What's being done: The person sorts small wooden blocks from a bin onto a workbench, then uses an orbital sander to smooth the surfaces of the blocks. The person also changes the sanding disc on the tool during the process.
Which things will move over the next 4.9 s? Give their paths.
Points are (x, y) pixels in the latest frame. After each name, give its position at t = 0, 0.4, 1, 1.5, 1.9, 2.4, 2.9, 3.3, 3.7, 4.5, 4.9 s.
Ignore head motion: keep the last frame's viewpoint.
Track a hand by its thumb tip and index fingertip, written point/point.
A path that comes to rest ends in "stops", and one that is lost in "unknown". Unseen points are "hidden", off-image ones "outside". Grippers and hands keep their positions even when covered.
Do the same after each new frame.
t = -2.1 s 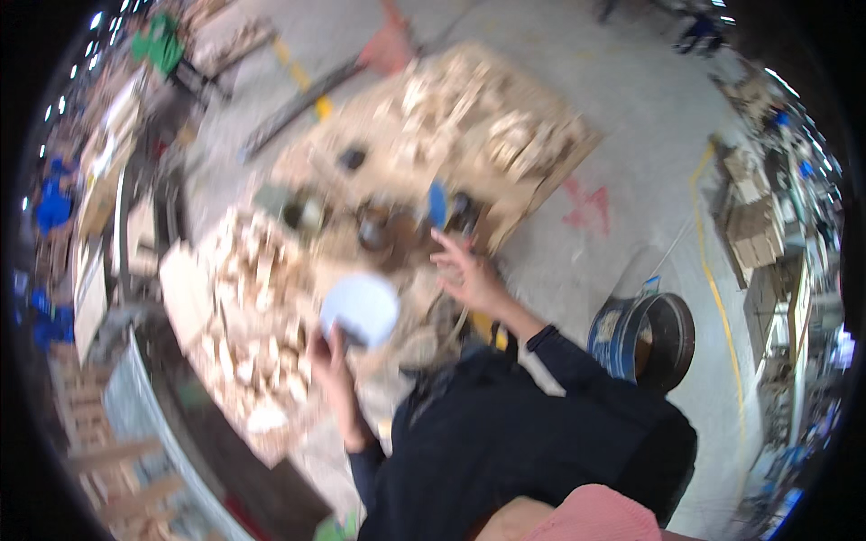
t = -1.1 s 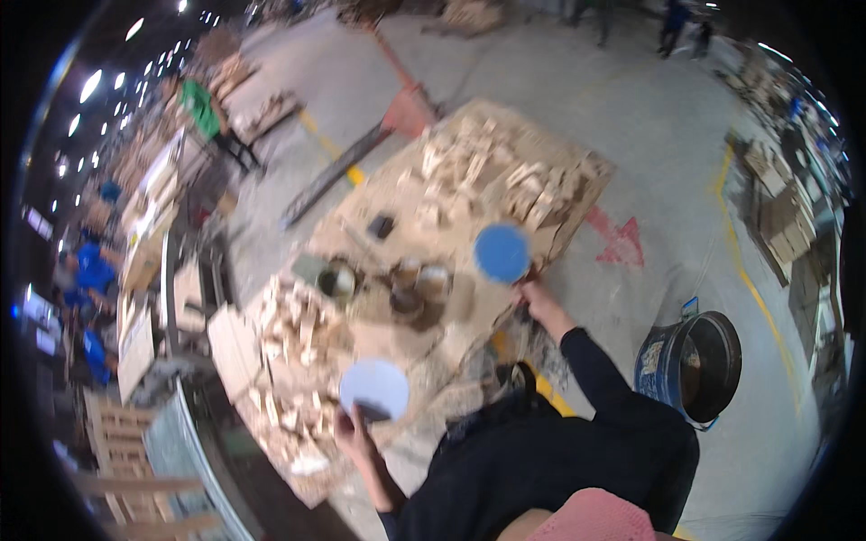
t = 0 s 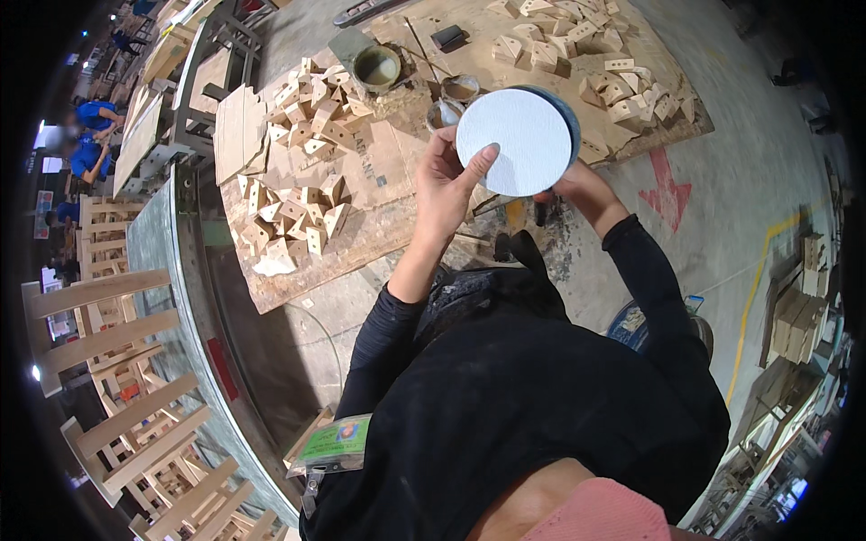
white round sanding disc: (513, 142) (491, 131) (481, 134) (486, 134) (482, 140) (484, 171) (541, 219) (501, 227) (547, 204) (603, 201) (582, 166)
orbital sander: (544, 142) (510, 153) (502, 156) (497, 148) (505, 142) (502, 148) (556, 202) (527, 220) (578, 206) (626, 198) (606, 159)
triangular wooden block with holes: (593, 143) (593, 143) (593, 143) (593, 143) (593, 143) (593, 143) (593, 143) (593, 143) (593, 143) (572, 127) (541, 128)
left hand: (495, 151)/(480, 132) (472, 142)/(452, 128) (465, 147)/(445, 132) (470, 152)/(405, 122) (525, 159)/(495, 99) (483, 175)/(426, 127) (496, 187)/(515, 185) (532, 226)/(528, 218) (573, 212)/(559, 190) (572, 136)/(576, 111) (551, 140)/(545, 105)
right hand: (527, 139)/(510, 134) (511, 157)/(497, 145) (498, 134)/(486, 133) (509, 168)/(493, 142) (525, 172)/(512, 159) (499, 169)/(486, 153) (558, 199)/(549, 178) (549, 229)/(554, 194) (569, 216)/(596, 188) (619, 207)/(634, 190) (603, 173)/(618, 147)

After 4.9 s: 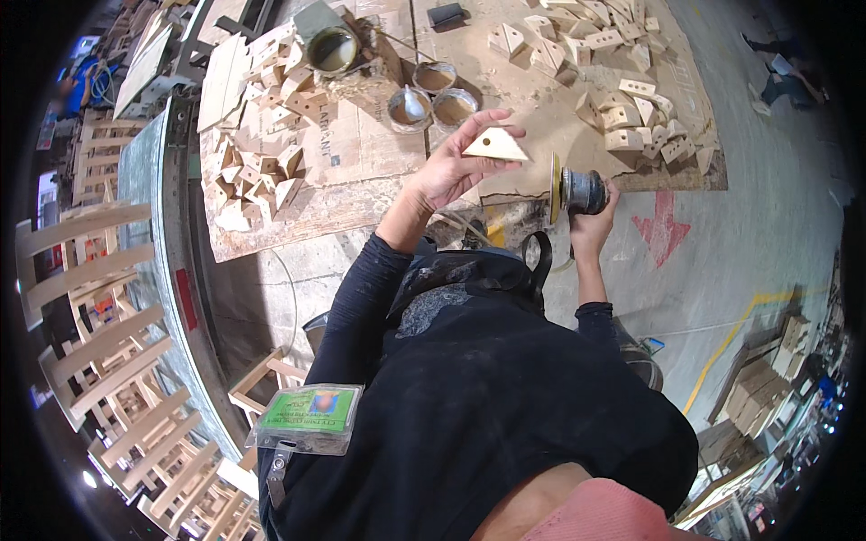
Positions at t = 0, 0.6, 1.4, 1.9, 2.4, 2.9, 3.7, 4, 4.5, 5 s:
white round sanding disc: (552, 189) (500, 183) (528, 179) (542, 178) (562, 163) (548, 147) (633, 171) (590, 200) (476, 214) (479, 213)
orbital sander: (579, 191) (528, 178) (534, 189) (542, 190) (554, 178) (549, 167) (647, 195) (612, 205) (491, 209) (492, 207)
triangular wooden block with holes: (495, 146) (475, 167) (475, 171) (467, 179) (499, 225) (502, 217) (451, 189) (456, 182) stops
left hand: (501, 164)/(509, 120) (461, 158)/(497, 165) (460, 160)/(500, 166) (466, 179)/(498, 175) (499, 254)/(504, 211) (512, 246)/(514, 212) (466, 207)/(462, 181) (458, 204)/(455, 174) stops
right hand: (574, 203)/(601, 180) (525, 182)/(537, 162) (533, 161)/(533, 153) (540, 187)/(546, 177) (534, 182)/(547, 169) (543, 194)/(566, 175) (641, 196)/(656, 199) (611, 209)/(635, 187) (492, 210)/(508, 182) (493, 208)/(505, 178)

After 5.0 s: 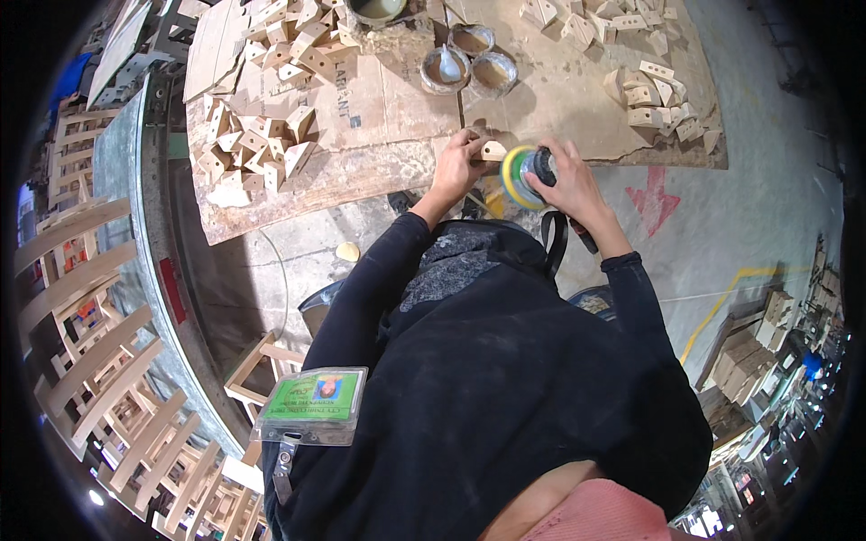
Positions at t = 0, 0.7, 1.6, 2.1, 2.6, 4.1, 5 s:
white round sanding disc: (518, 179) (516, 166) (534, 174) (573, 153) (560, 151) (610, 199) (537, 130)
orbital sander: (532, 173) (529, 159) (546, 168) (589, 156) (570, 151) (631, 213) (546, 127)
triangular wooden block with holes: (491, 151) (489, 150) (492, 146) (504, 129) (501, 128) (561, 112) hidden
left hand: (493, 164)/(491, 139) (493, 162)/(493, 139) (493, 160)/(486, 137) (509, 142)/(494, 129) (504, 142)/(493, 130) (559, 127)/(552, 115) (391, 196)/(393, 186)
right hand: (533, 174)/(545, 145) (527, 159)/(539, 129) (544, 170)/(556, 139) (582, 160)/(611, 139) (567, 159)/(587, 129) (629, 213)/(645, 197) (539, 134)/(565, 100)

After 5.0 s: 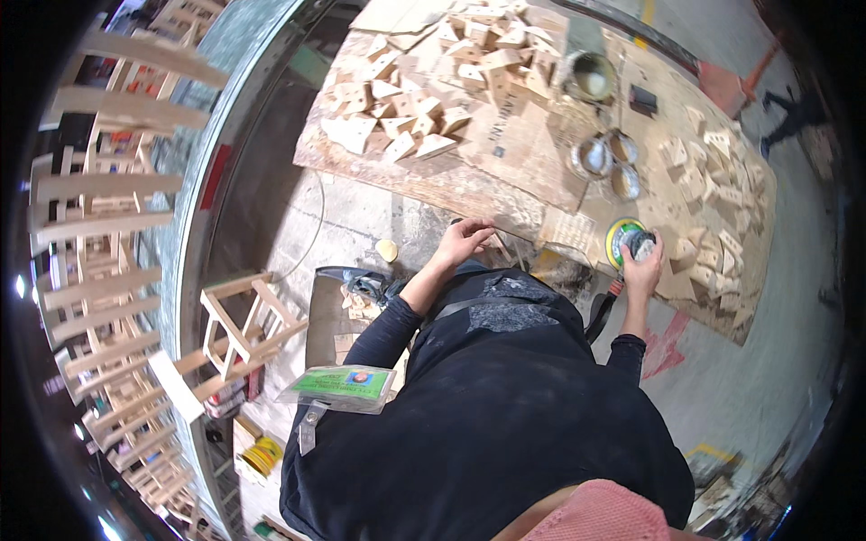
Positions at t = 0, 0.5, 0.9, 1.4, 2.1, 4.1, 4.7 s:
triangular wooden block with holes: (428, 124) (427, 126) (435, 108) (444, 94) (442, 73) hidden hidden
left hand: (490, 230)/(493, 223) (439, 133)/(428, 118) (437, 114)/(435, 93) (433, 105)/(431, 65) (449, 78)/(428, 66) (461, 88)/(447, 79) (446, 77)/(429, 58)
right hand: (626, 247)/(658, 231) (631, 252)/(672, 249) (622, 260)/(666, 263) (622, 259)/(667, 263) (635, 253)/(669, 243) (630, 233)/(658, 218) (638, 243)/(667, 230)

